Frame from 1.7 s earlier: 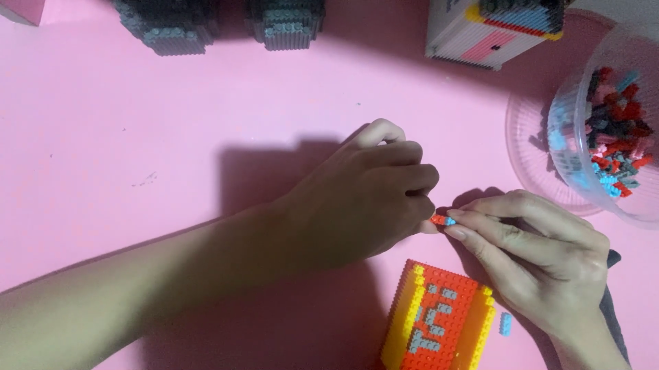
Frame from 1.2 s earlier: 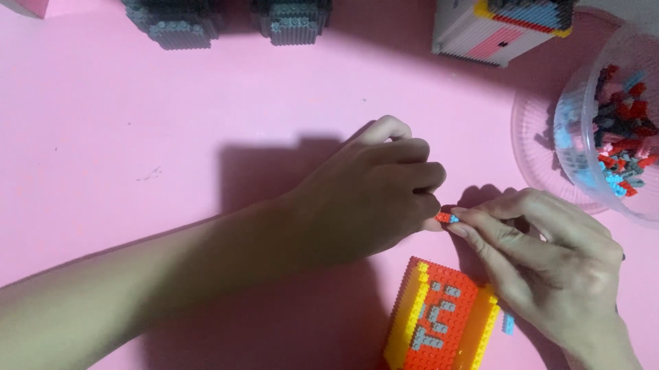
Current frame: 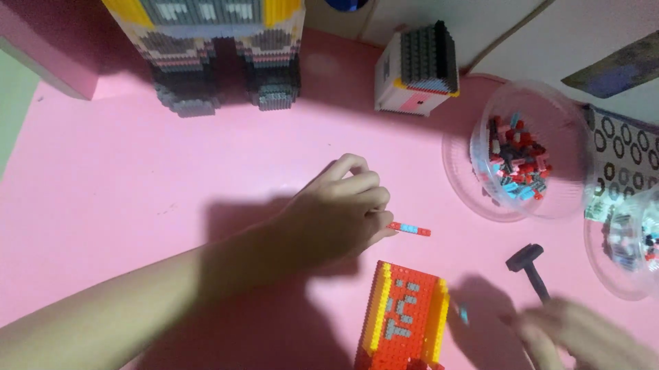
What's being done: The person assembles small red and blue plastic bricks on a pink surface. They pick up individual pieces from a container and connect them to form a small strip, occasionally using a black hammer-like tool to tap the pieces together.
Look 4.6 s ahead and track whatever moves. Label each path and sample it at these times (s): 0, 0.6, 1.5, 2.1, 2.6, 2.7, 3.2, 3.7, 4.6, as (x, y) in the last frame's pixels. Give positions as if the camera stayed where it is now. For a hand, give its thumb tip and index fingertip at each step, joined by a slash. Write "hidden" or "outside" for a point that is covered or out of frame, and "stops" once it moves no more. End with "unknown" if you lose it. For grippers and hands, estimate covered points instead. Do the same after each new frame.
red and blue brick strip: (409, 229) (407, 224) (407, 230) (410, 233) (412, 229) (411, 234) (409, 233) (414, 226) (405, 214)
small black hammer: (534, 277) (542, 301) (460, 247) (475, 252) (472, 256) (500, 255) (534, 277) (529, 297) (529, 297)
left hand: (400, 225)/(357, 229) (398, 237)/(377, 222) (400, 221)/(369, 230) (401, 221)/(366, 231) (402, 217)/(366, 231) (402, 222)/(366, 229) (396, 224)/(372, 230) (403, 231)/(392, 228) (378, 218)/(387, 213)
right hand: (532, 307)/(514, 329) (562, 329)/(569, 334) (475, 250)/(485, 230) (516, 301)/(496, 296) (520, 308)/(516, 298) (487, 295)/(499, 290) (575, 328)/(544, 313) (586, 249)/(590, 232) (531, 180)/(523, 176)

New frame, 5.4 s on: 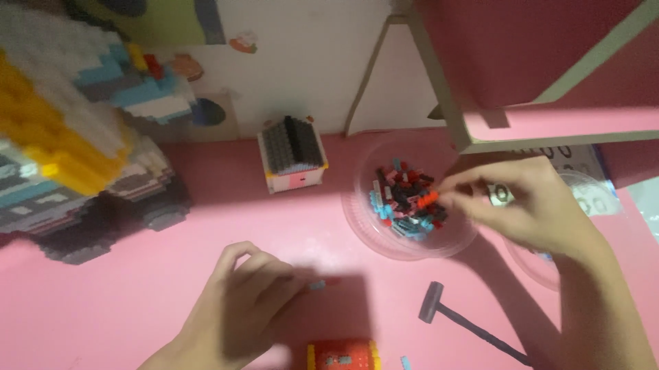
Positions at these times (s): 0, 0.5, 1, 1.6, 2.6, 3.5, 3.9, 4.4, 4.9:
small red brick: (427, 199) (385, 249) (346, 296) (342, 311) (332, 292) (329, 292) (323, 294) (330, 293) (330, 293)
left hand: (287, 302)/(319, 277) (301, 294)/(301, 285) (300, 292)/(296, 289) (305, 290)/(290, 297) (296, 277)/(290, 298) (294, 278)/(292, 300) (298, 279)/(287, 308) (291, 283)/(285, 315) (284, 282)/(281, 318)
right hand: (441, 205)/(434, 202) (365, 317)/(365, 298) (364, 322)/(355, 289) (356, 315)/(346, 303) (336, 298)/(333, 286) (332, 302)/(329, 286) (326, 303)/(323, 289) (329, 296)/(330, 294) (333, 302)/(325, 286)

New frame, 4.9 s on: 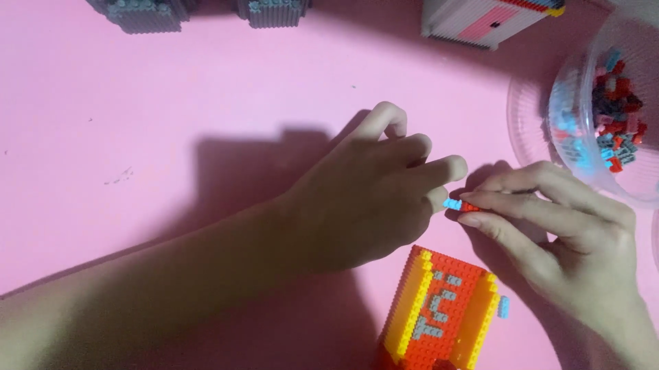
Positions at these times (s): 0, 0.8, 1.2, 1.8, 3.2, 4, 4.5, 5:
red and blue brick strip: (453, 205) (455, 202) (471, 202) (458, 199) (451, 197) (448, 195) (444, 195) (441, 194)
small red brick: (468, 207) (471, 205) (490, 203) (477, 200) (467, 198) (460, 197) stops
left hand: (408, 171)/(392, 213) (418, 179)/(401, 199) (455, 180)/(441, 198) (457, 205)/(457, 195) (440, 197)/(431, 194) (450, 193)/(437, 187) (428, 192)/(427, 196) (430, 191)/(415, 192)
right hand: (467, 218)/(464, 196) (461, 224)/(464, 196) (453, 227)/(488, 180) (477, 214)/(478, 191) (462, 210)/(464, 187) (460, 210)/(461, 190) (459, 207)/(460, 194) (457, 203)/(458, 184)

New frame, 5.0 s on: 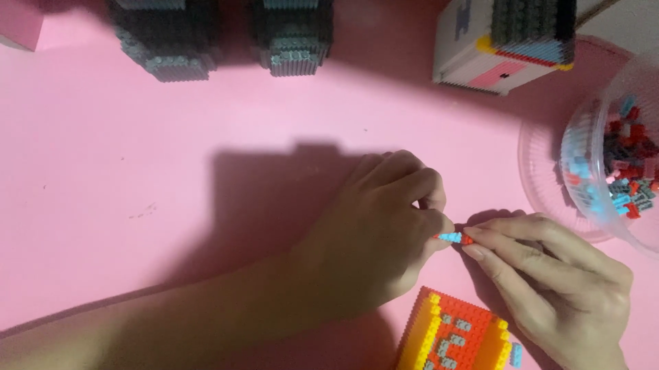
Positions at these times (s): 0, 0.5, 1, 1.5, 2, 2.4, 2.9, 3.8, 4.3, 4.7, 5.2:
red and blue brick strip: (451, 237) (451, 237) (451, 237) (453, 236) (454, 235) (452, 236) (453, 227) (452, 233) (451, 232) (454, 238) (486, 255)
small black hammer: hidden hidden hidden hidden hidden hidden (613, 333) (496, 270) (520, 264) outside outside
small red brick: (467, 239) (465, 238) (462, 238) (462, 236) (464, 235) (470, 232) (478, 227) hidden hidden (475, 246) (515, 261)
left hand: (440, 234)/(425, 234) (431, 230)/(420, 242) (434, 231)/(418, 238) (426, 226)/(414, 243) (409, 238)/(406, 248) (422, 238)/(413, 244) (438, 248)/(439, 232) (445, 233)/(441, 229) (447, 235)/(445, 229) (450, 239)/(447, 230) (482, 251)/(458, 252)
right hand: (468, 247)/(469, 228) (478, 250)/(468, 230) (466, 249)/(466, 236) (461, 242)/(466, 226) (464, 241)/(463, 222) (460, 247)/(462, 228) (583, 343)/(635, 336) (562, 335)/(544, 344) (557, 331)/(534, 332) outside outside/(657, 367)

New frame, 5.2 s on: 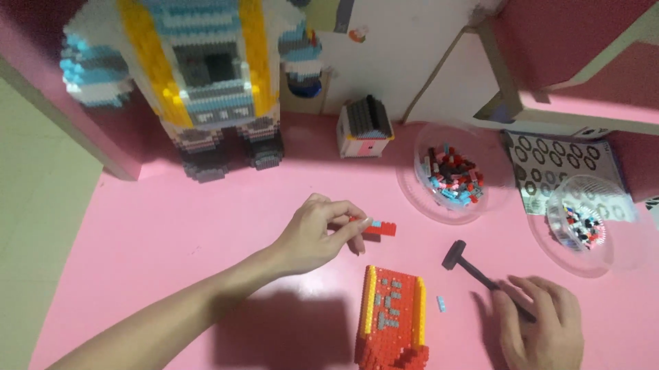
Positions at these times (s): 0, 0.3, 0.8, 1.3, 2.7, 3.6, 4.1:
red and blue brick strip: (375, 226) (375, 227) (375, 221) (375, 221) (369, 227) (360, 226) (358, 224)
small black hammer: (478, 274) (512, 267) stops
small red brick: hidden hidden hidden hidden (478, 192) (364, 225) (361, 223)
left hand: (368, 222)/(366, 232) (369, 219)/(370, 230) (376, 223)/(368, 221) (371, 226)/(367, 221) (364, 229)/(356, 228) (355, 226)/(353, 226) (355, 225)/(353, 225)
right hand: (496, 293)/(509, 279) (384, 247)/(387, 217) (382, 233)/(384, 214) (431, 220)/(437, 199) (460, 196)/(462, 192) (369, 233)/(368, 226) (367, 235)/(367, 226)

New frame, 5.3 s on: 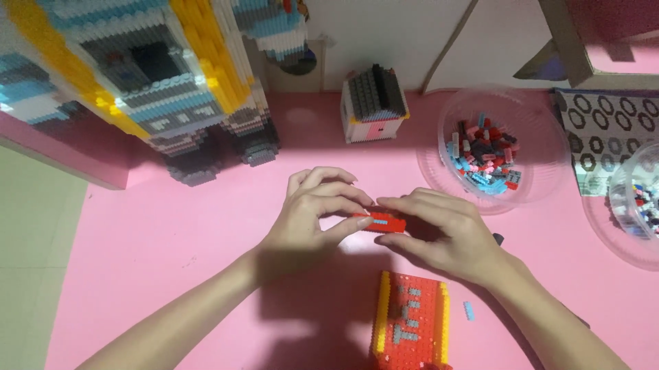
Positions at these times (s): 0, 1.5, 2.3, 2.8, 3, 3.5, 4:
red and blue brick strip: (379, 223) (366, 217) (375, 232) (377, 234) (377, 233) stops
small pink brick: hidden hidden (501, 228) (397, 231) (390, 233) (388, 233) (384, 231)
left hand: (368, 220)/(369, 221) (374, 223)/(362, 216) (379, 238)/(367, 234) (372, 235)/(368, 238) stops
right hand: (380, 245)/(377, 204) (520, 147)/(537, 160) (490, 235)/(501, 224) (397, 243)/(392, 226) (391, 243)/(386, 228) (385, 244)/(382, 228) (386, 244)/(380, 229)

